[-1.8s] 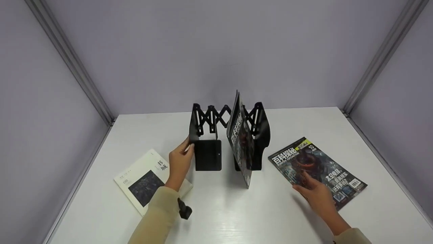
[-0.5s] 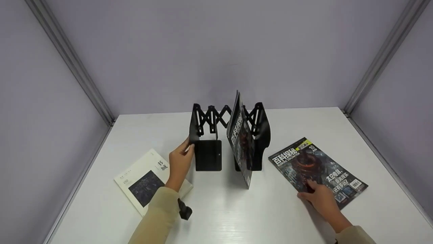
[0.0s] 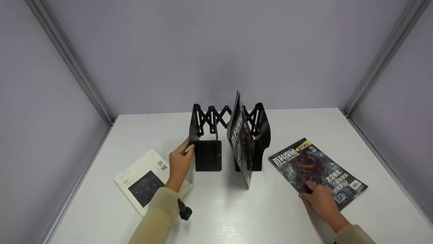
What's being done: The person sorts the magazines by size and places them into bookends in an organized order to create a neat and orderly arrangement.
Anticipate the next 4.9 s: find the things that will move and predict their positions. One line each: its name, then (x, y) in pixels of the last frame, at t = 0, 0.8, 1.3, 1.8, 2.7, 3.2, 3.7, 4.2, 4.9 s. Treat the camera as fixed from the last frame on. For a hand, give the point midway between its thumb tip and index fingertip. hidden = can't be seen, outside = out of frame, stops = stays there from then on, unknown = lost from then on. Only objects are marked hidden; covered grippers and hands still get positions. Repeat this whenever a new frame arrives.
dark-covered magazine with green back: (318, 175) (315, 172) (316, 172) (319, 176) (314, 176) (307, 169) (310, 169) (314, 169) (308, 169)
right hand: (302, 186) (302, 188) (304, 187) (311, 189) (312, 195) (316, 193) (324, 194) (332, 195) (329, 194)

